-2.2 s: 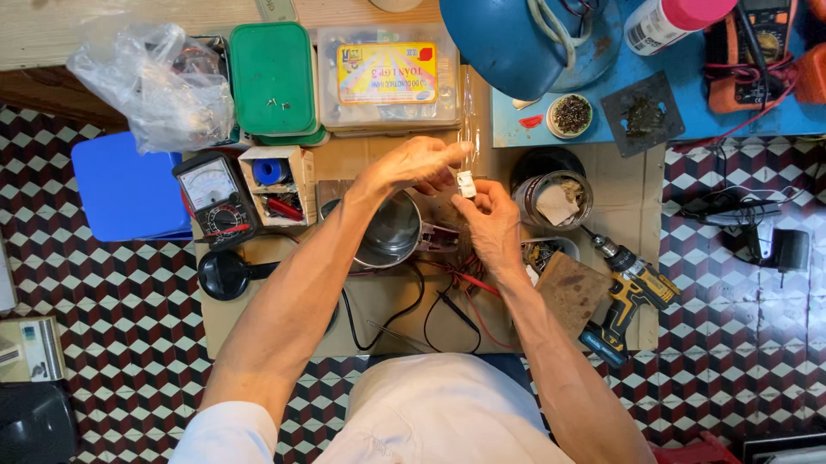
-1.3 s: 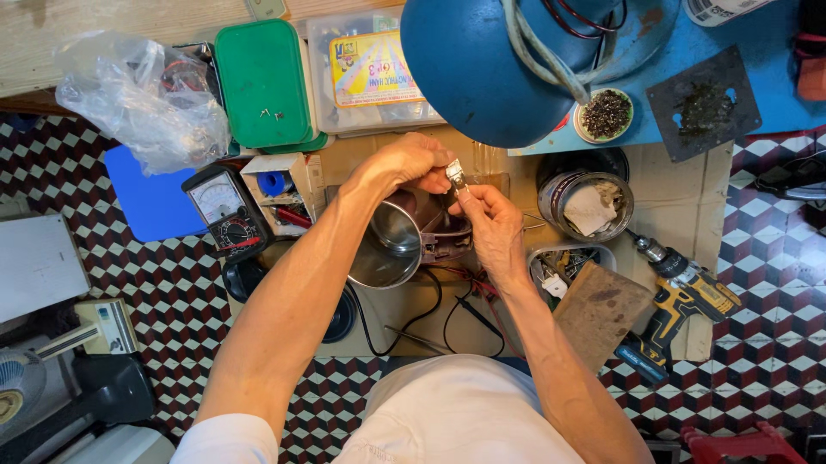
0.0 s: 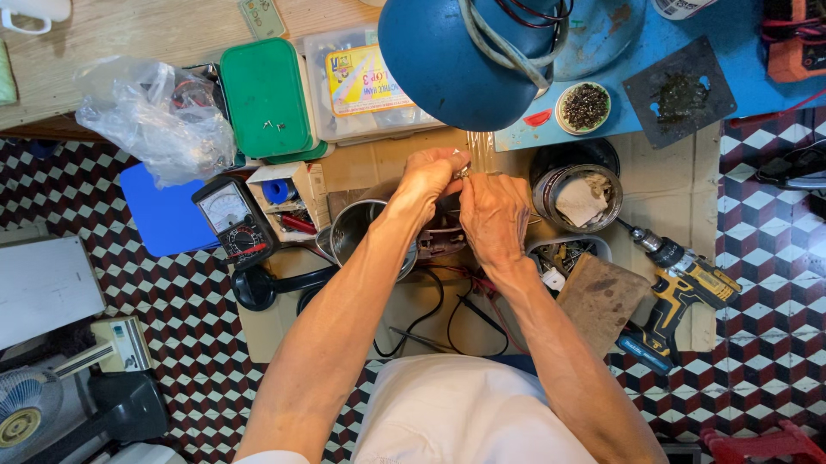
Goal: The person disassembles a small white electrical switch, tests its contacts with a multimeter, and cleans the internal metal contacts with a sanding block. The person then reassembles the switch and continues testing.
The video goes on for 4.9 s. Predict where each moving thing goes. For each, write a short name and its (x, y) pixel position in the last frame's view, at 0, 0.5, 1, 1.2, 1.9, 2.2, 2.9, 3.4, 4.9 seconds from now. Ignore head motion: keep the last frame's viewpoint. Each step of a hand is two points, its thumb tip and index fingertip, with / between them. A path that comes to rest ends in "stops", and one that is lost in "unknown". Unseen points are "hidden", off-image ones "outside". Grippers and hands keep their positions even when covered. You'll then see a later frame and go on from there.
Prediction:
small white electrical switch: (461, 166) (471, 175) (411, 130) (424, 155) (455, 167) (455, 167) (458, 169) (470, 167) hidden
left hand: (465, 153)/(463, 154) (477, 161)/(480, 168) (407, 112)/(406, 110) (426, 129)/(425, 135) (459, 149)/(458, 167) (456, 143)/(460, 160) (460, 148)/(461, 159) (468, 146)/(461, 177) (431, 84)/(439, 99)
right hand: (467, 180)/(473, 191) (472, 194)/(477, 200) (463, 225)/(467, 235) (477, 222)/(495, 195) (457, 177)/(457, 191) (460, 176)/(461, 184) (461, 190)/(458, 198) (467, 178)/(451, 193) (444, 222)/(435, 237)

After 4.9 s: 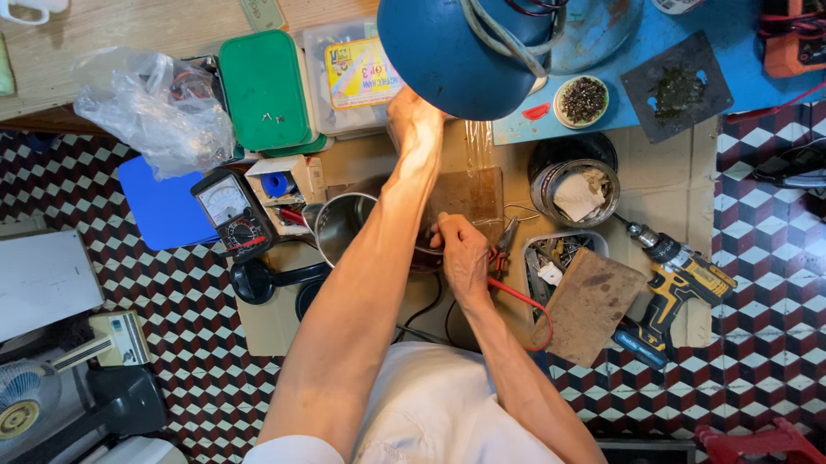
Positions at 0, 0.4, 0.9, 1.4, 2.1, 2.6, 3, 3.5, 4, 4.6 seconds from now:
left hand: (434, 79)/(441, 94) (445, 115)/(454, 122) (460, 112)/(474, 120) (459, 123)/(466, 122) (458, 127)/(464, 123) (462, 125)/(467, 131) (468, 132)/(471, 113) (469, 135)/(469, 113) stops
right hand: (444, 216)/(435, 230) (483, 190)/(495, 166) (458, 145)/(476, 118) (479, 130)/(488, 111) (472, 134)/(483, 114) (481, 128)/(492, 111) (485, 131)/(494, 116) (484, 134)/(490, 119) stops

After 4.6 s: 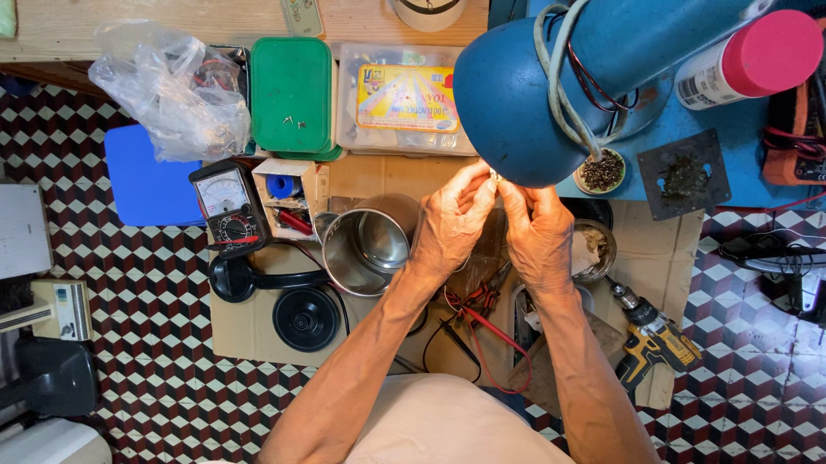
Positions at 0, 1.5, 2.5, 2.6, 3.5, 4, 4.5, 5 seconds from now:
left hand: (492, 184)/(494, 162) (479, 185)/(486, 171) (483, 192)/(487, 167) (487, 198)/(488, 173) (476, 195)/(481, 174) (484, 196)/(487, 178) (493, 200)/(495, 163) (495, 202)/(496, 164)
right hand: (504, 186)/(509, 166) (488, 198)/(500, 168) (506, 192)/(506, 165) (517, 190)/(510, 165) (490, 205)/(497, 169) (493, 203)/(504, 172) (502, 202)/(509, 177) (505, 202)/(514, 175)

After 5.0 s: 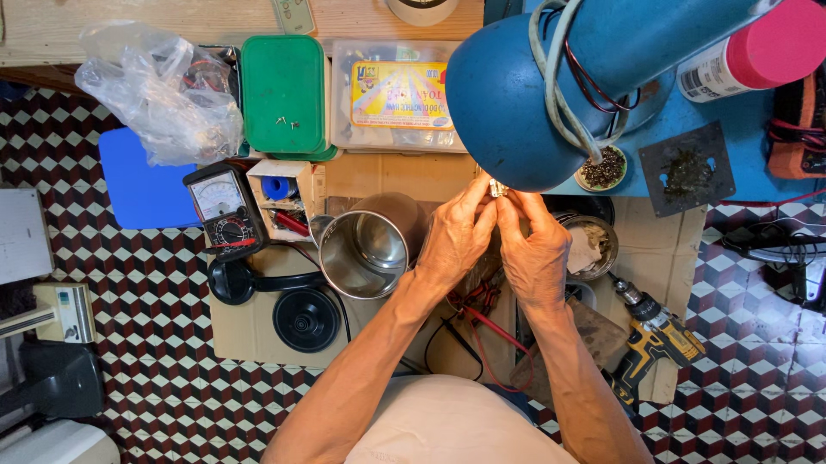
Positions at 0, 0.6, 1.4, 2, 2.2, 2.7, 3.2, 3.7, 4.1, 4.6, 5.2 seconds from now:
small white electrical switch: (497, 188) (495, 198) (534, 253) (513, 312) (500, 311) (472, 356) (478, 354) (478, 312) (493, 290) (493, 283) (491, 282)
maroon steel electric kettle: (372, 247) (372, 247) (372, 247) (385, 281) (313, 352) (230, 348) (262, 340) (269, 327) stops
left hand: (492, 201)/(492, 163) (496, 211)/(491, 181) (406, 278)/(373, 245) (368, 316)/(375, 302) (299, 402)/(311, 376) (201, 374)/(204, 357) (221, 348)/(228, 332) (442, 384)/(432, 339) (482, 311)/(491, 281) (478, 298)/(485, 267) (470, 291)/(481, 259)
right hand: (501, 202)/(510, 174) (506, 205)/(508, 178) (556, 252)/(530, 242) (529, 307)/(501, 303) (514, 306)/(491, 301) (485, 350)/(468, 344) (491, 355)/(474, 339) (503, 312)/(484, 302) (524, 291)/(508, 285) (521, 292)/(512, 275) (517, 289)/(510, 276)

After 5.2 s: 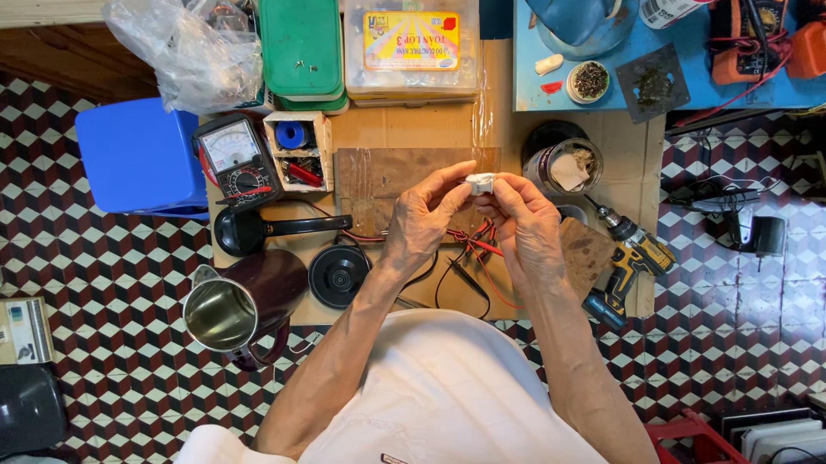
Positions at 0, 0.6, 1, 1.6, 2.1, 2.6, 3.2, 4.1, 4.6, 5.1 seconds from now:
small white electrical switch: (481, 183) (472, 191) (464, 203) (453, 211) (456, 218) (428, 227) (459, 215) (472, 228) (471, 218) (470, 190)
white plastic switch cover: hidden hidden hidden hidden hidden hidden (416, 203) (423, 204) (423, 191) (419, 184)
left hand: (466, 189)/(471, 164) (475, 212)/(470, 168) (470, 223)/(463, 184) (458, 225)/(452, 192) (459, 228)/(457, 201) (423, 217)/(438, 204) (400, 197)/(416, 194) (419, 202)/(425, 191) (419, 189)/(413, 175) (462, 204)/(456, 186)
right hand: (504, 186)/(496, 178) (494, 205)/(485, 192) (485, 199)/(469, 195) (470, 209)/(453, 205) (471, 216)/(461, 211) (441, 221)/(424, 227) (470, 209)/(459, 210) (486, 225)/(472, 224) (485, 213)/(471, 213) (485, 193)/(470, 188)

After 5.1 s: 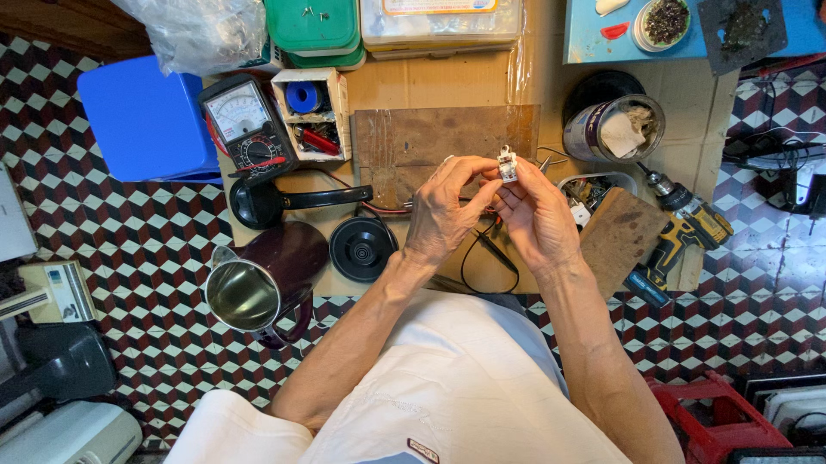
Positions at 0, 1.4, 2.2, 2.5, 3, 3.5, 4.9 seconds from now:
small white electrical switch: (507, 165) (497, 169) (506, 165) (524, 153) (561, 91) (568, 67) (563, 61)
left hand: (498, 183)/(492, 162) (494, 180)/(486, 174) (460, 163)/(455, 161) (462, 161)/(462, 163) (546, 97)/(548, 86) (558, 88)/(552, 69) (555, 78)/(551, 56)
right hand: (525, 167)/(507, 160) (514, 168)/(500, 161) (527, 163)/(505, 168) (547, 152)/(524, 156) (589, 84)/(565, 97) (592, 68)/(591, 56) (576, 67)/(575, 60)

